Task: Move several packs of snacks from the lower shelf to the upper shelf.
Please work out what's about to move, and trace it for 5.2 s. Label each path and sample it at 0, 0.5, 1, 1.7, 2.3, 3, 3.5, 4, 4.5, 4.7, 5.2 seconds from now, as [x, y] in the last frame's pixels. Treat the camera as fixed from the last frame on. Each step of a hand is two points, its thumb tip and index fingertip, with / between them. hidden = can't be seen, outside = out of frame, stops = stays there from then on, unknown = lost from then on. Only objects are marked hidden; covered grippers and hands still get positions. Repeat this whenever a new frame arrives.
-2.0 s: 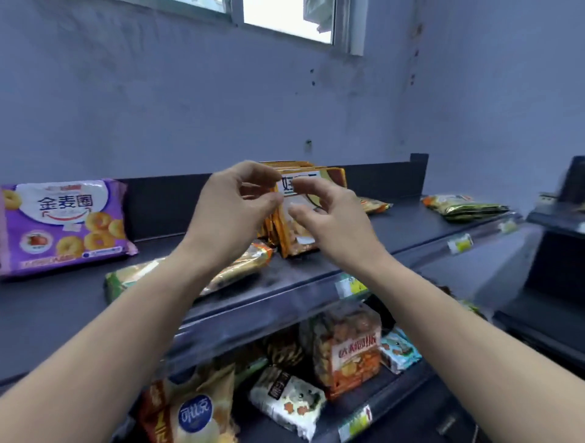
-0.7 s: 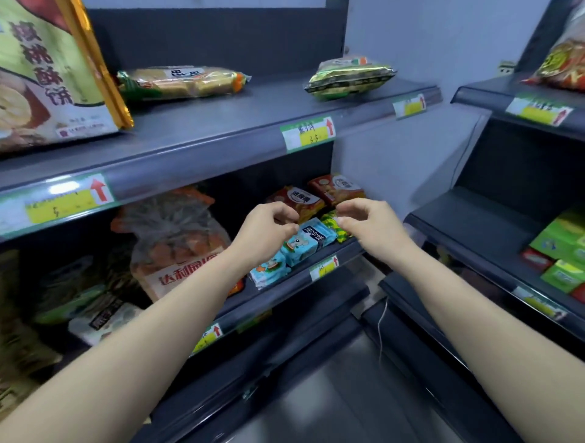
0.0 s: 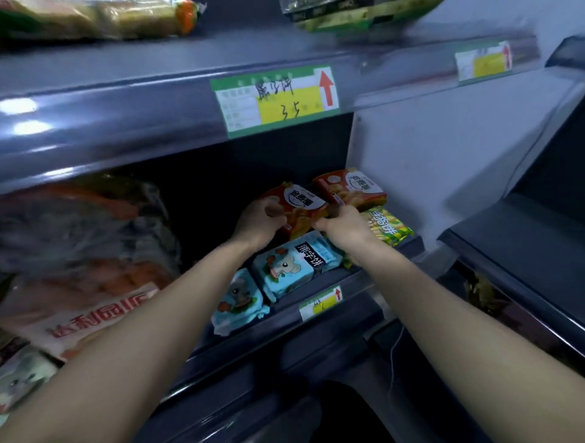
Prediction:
red ring biscuit pack: [297, 208] [294, 206] [284, 200] [281, 239] [164, 384] hidden hidden hidden hidden hidden hidden
left hand: [284, 214]/[283, 207] [284, 207]/[267, 194] [272, 206]/[253, 198] [250, 259]/[216, 262] outside unknown
right hand: [314, 223]/[315, 213] [304, 217]/[302, 215] [297, 213]/[296, 206] [288, 265]/[302, 239] outside/[269, 329] unknown

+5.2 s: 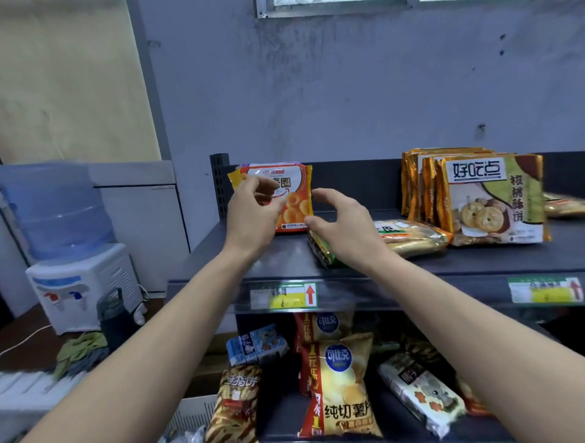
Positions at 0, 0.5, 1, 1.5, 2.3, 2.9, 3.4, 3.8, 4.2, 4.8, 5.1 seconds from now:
left hand: [285, 195]/[278, 187] [542, 300]/[551, 285] outside outside outside outside outside outside outside outside outside
right hand: [305, 212]/[308, 186] [549, 305]/[541, 261] outside outside outside outside outside outside outside outside outside

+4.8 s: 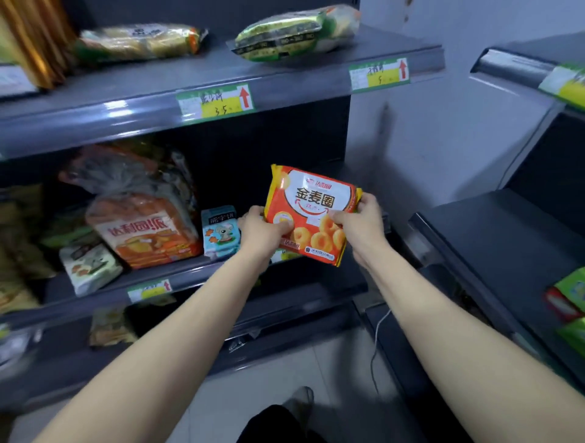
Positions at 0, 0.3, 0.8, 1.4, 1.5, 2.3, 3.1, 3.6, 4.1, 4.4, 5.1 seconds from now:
red ring biscuit pack: [311, 215] [284, 229] [25, 235] outside outside outside outside outside stops
left hand: [297, 221]/[276, 213] [254, 247]/[240, 249] outside outside outside outside outside outside outside outside outside
right hand: [330, 214]/[347, 197] [307, 238]/[320, 213] [19, 235]/[25, 179] outside outside outside outside outside outside outside outside

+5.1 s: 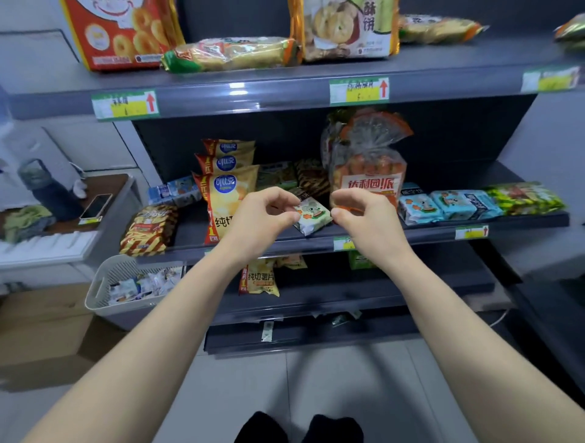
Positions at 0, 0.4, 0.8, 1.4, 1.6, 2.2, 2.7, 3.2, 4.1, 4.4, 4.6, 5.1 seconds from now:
green ring biscuit pack: [276, 176] [276, 176] [276, 176] [276, 176] [276, 176] [274, 171] [273, 170] [276, 162] [300, 139] [285, 157] [269, 169] [241, 178]
left hand: [299, 211]/[301, 203] [315, 207]/[319, 200] [284, 191]/[287, 186] [282, 178]/[280, 174] [280, 179]/[278, 180] [277, 178]/[274, 176] [275, 180]/[271, 178] [279, 179]/[272, 177] [288, 158]/[266, 154] [272, 176]/[256, 176] [251, 188]/[234, 183] [224, 215]/[205, 210]
right hand: [334, 206]/[330, 190] [343, 199]/[342, 184] [309, 189]/[310, 175] [295, 179]/[297, 173] [296, 178]/[292, 171] [286, 173]/[282, 179] [284, 173]/[287, 177] [299, 167]/[299, 170] [330, 160]/[333, 156] [320, 183]/[318, 174] [301, 193]/[299, 185] [285, 195]/[289, 186]

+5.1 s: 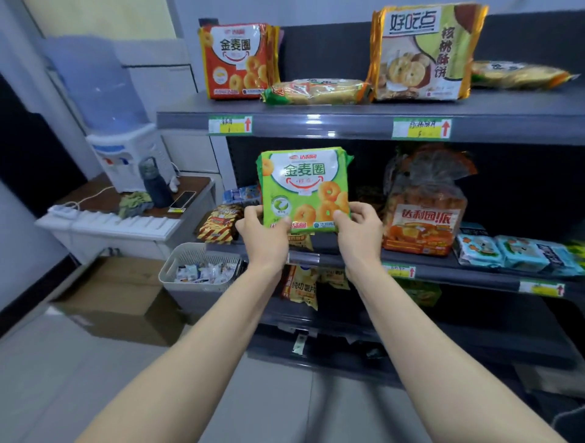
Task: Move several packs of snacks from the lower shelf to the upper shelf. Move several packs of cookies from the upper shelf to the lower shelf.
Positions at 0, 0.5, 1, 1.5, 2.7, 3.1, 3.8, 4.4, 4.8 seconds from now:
green ring biscuit pack: [304, 190] [241, 104] [193, 46] [235, 71] stops
clear rice cracker pack with orange and green ends: [316, 92] [316, 92] [316, 92] [316, 92] [308, 86] [317, 82] [311, 75] [333, 89] [451, 151]
left hand: [286, 217]/[272, 211] [222, 139]/[202, 128] [178, 78]/[160, 66] [206, 90]/[201, 89] [286, 88]/[285, 72] [271, 78]/[283, 70] [268, 42]/[271, 42] [296, 74]/[299, 77] [410, 172]/[398, 165]
right hand: [338, 209]/[343, 202] [276, 130]/[279, 121] [211, 72]/[225, 58] [238, 88]/[252, 84] [300, 80]/[311, 68] [308, 83]/[318, 86] [293, 70]/[295, 75] [334, 124]/[330, 103] [457, 194]/[464, 173]

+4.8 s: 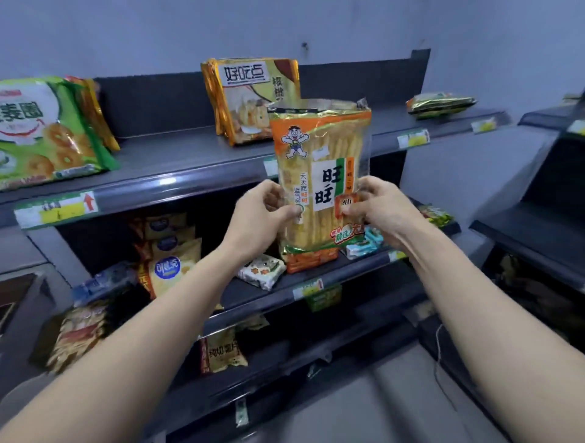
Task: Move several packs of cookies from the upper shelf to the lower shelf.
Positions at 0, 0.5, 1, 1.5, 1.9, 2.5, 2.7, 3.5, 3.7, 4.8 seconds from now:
clear rice cracker pack with orange and green ends: [322, 179] [420, 201] [424, 201] [409, 197] [410, 197] [381, 181] [370, 181] [358, 183] [357, 182] [415, 162]
left hand: [302, 207]/[288, 203] [407, 228]/[400, 226] [411, 217]/[415, 216] [397, 205]/[401, 207] [404, 202]/[406, 201] [373, 188]/[379, 187] [365, 191]/[369, 189] [362, 194]/[349, 189] [360, 193]/[348, 188] [420, 179]/[419, 171]
right hand: [342, 214]/[341, 196] [449, 227]/[447, 210] [459, 217]/[450, 204] [432, 205]/[426, 198] [431, 200]/[427, 195] [400, 179]/[394, 183] [387, 182]/[380, 181] [367, 192]/[363, 184] [367, 193]/[363, 186] [418, 181]/[408, 173]

